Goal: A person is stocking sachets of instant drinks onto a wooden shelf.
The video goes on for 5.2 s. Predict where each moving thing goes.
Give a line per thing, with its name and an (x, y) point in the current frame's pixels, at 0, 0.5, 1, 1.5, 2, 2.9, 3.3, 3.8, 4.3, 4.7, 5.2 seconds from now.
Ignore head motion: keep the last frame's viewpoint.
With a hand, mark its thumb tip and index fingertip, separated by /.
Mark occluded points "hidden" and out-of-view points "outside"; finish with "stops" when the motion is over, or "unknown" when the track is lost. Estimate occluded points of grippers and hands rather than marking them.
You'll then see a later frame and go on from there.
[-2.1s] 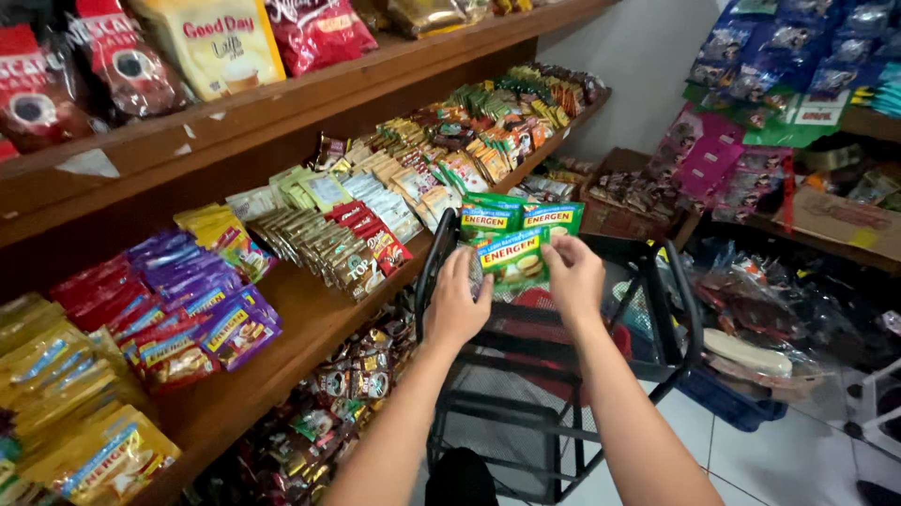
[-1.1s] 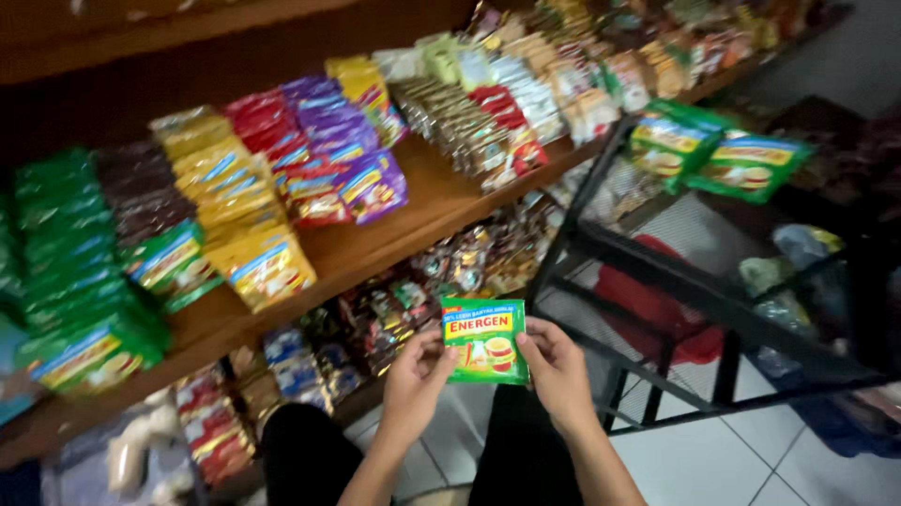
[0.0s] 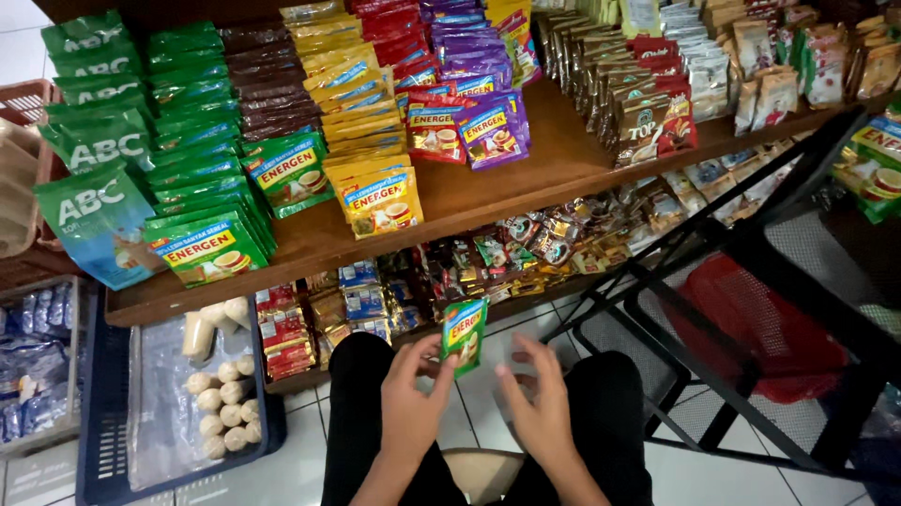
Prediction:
green Energen sachet: (465, 335) (473, 337) (452, 354) (428, 373) (351, 308) (268, 176) (267, 172) (272, 168) (284, 171) (294, 176) (294, 176)
left hand: (452, 360)/(444, 340) (466, 377)/(464, 352) (434, 365)/(425, 339) (403, 377)/(420, 361) (332, 366)/(363, 354) (304, 267)/(314, 251) (320, 225)/(292, 196) (348, 239)/(317, 196) (343, 243)/(314, 204) (375, 271)/(366, 247) (653, 346)/(653, 339)
right hand: (503, 369)/(512, 338) (495, 361)/(485, 344) (481, 367)/(474, 345) (430, 387)/(439, 310) (368, 308)/(371, 289) (301, 158)/(287, 160) (296, 170)/(289, 157) (287, 183)/(283, 171) (302, 193)/(301, 188) (320, 227)/(313, 217) (644, 302)/(637, 273)

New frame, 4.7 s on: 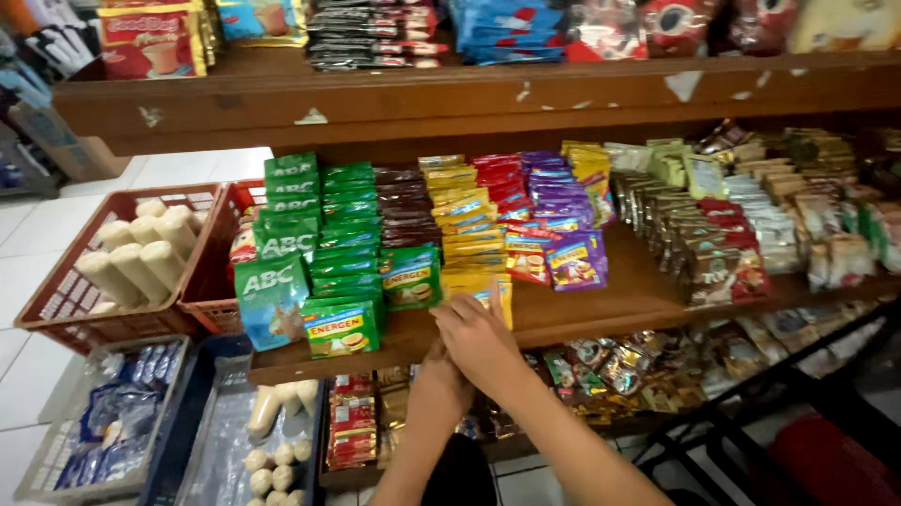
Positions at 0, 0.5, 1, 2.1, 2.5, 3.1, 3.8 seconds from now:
green Energen sachet: hidden outside outside outside outside (671, 479) (580, 481)
left hand: (471, 369)/(466, 347) (752, 485)/(750, 479) outside outside outside (627, 476)/(620, 464) (565, 494)/(561, 482)
right hand: (441, 324)/(435, 316) (739, 435)/(729, 406) outside outside outside (675, 498)/(707, 472) (615, 488)/(599, 474)

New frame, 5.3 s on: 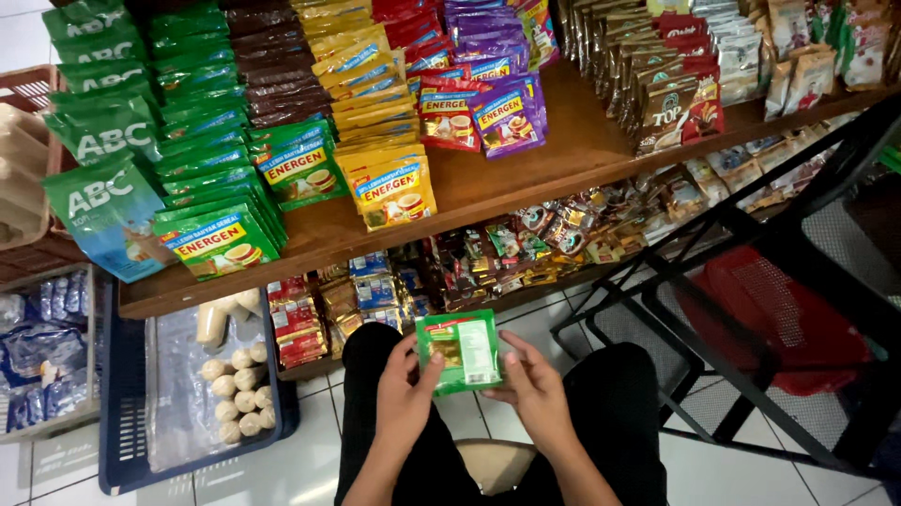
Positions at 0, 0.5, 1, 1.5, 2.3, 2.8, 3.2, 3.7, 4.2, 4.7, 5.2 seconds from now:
green Energen sachet: (459, 351) (425, 346) (393, 333) (276, 151) (288, 173) (295, 171) (307, 173) stops
left hand: (439, 355)/(425, 335) (395, 349)/(398, 328) (370, 350)/(416, 348) (317, 312)/(333, 290) (336, 231)/(309, 202) (340, 234)/(317, 204) (359, 241)/(319, 212) (346, 250)/(330, 217) (507, 337)/(511, 314) (809, 368)/(827, 336) outside
right hand: (509, 357)/(502, 336) (486, 352)/(484, 330) (411, 330)/(410, 311) (295, 148)/(294, 134) (317, 168)/(305, 154) (305, 196)/(299, 189) (338, 235)/(299, 204) (352, 258)/(328, 232) (517, 356)/(496, 340) outside outside

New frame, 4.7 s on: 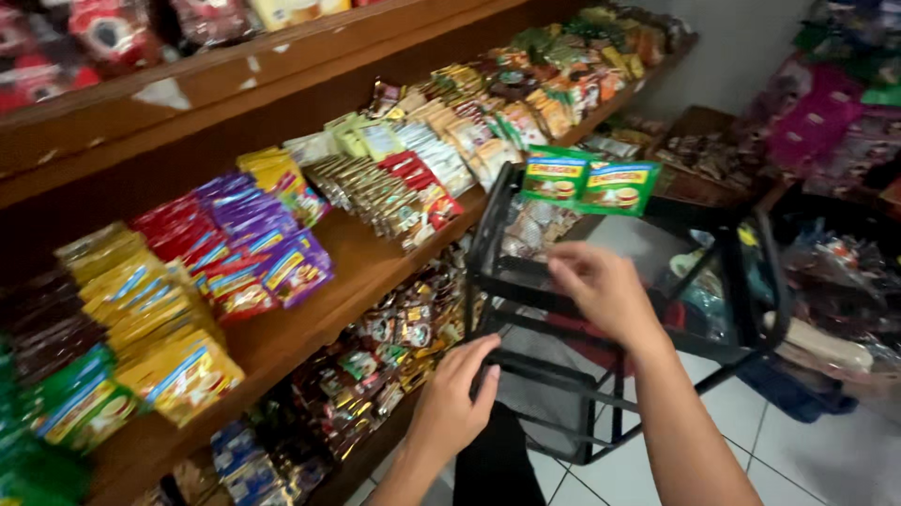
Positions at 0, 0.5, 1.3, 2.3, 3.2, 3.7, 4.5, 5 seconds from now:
green Energen sachet: (617, 188) (617, 188) (623, 191) (424, 392) (324, 484) (339, 488) (319, 496) (304, 502)
left hand: (495, 370)/(501, 341) (593, 269)/(595, 249) (589, 243)/(585, 227) (401, 387)/(402, 379) (307, 483)/(322, 477) (321, 497)/(299, 503) outside/(316, 490) outside
right hand: (553, 266)/(546, 258) (606, 221)/(620, 205) (646, 174)/(647, 189) (450, 361)/(459, 345) outside/(334, 492) (358, 486)/(376, 469) (377, 476)/(371, 476) (351, 479)/(351, 476)

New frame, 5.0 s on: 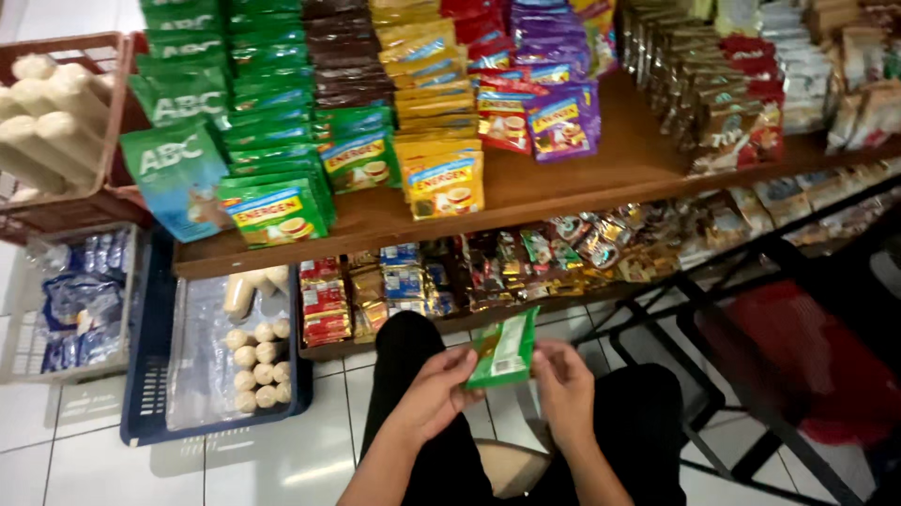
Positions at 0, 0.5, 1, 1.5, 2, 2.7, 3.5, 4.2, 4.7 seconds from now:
green Energen sachet: (504, 350) (426, 305) (335, 140) (349, 147) (341, 149) (355, 160) stops
left hand: (477, 355)/(490, 351) (396, 322)/(438, 327) (367, 291)/(375, 273) (370, 252)/(366, 227) (384, 220)/(368, 186) (396, 228)/(377, 194) (432, 300)/(438, 263) (781, 409)/(773, 380) outside
right hand: (538, 354)/(533, 349) (444, 302)/(446, 282) (349, 144)/(342, 126) (366, 159)/(352, 153) (358, 163)/(343, 137) (373, 204)/(362, 179) (434, 288)/(429, 261) (792, 391)/(775, 372) outside

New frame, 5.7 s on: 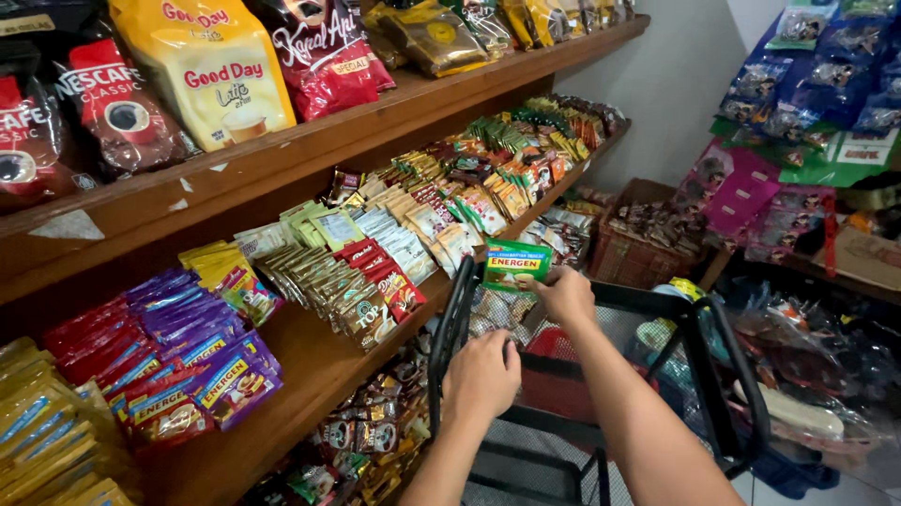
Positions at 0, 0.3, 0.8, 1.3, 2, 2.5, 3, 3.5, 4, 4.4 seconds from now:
green Energen sachet: (515, 266) (516, 267) (537, 285) (545, 352) outside outside outside outside outside outside
left hand: (513, 344)/(509, 342) (511, 344)/(507, 351) (507, 340)/(506, 340) (494, 349)/(493, 326) outside outside outside outside outside outside
right hand: (528, 282)/(544, 288) (538, 277)/(545, 283) (558, 293)/(570, 301) (572, 354)/(576, 363) outside outside outside outside outside outside

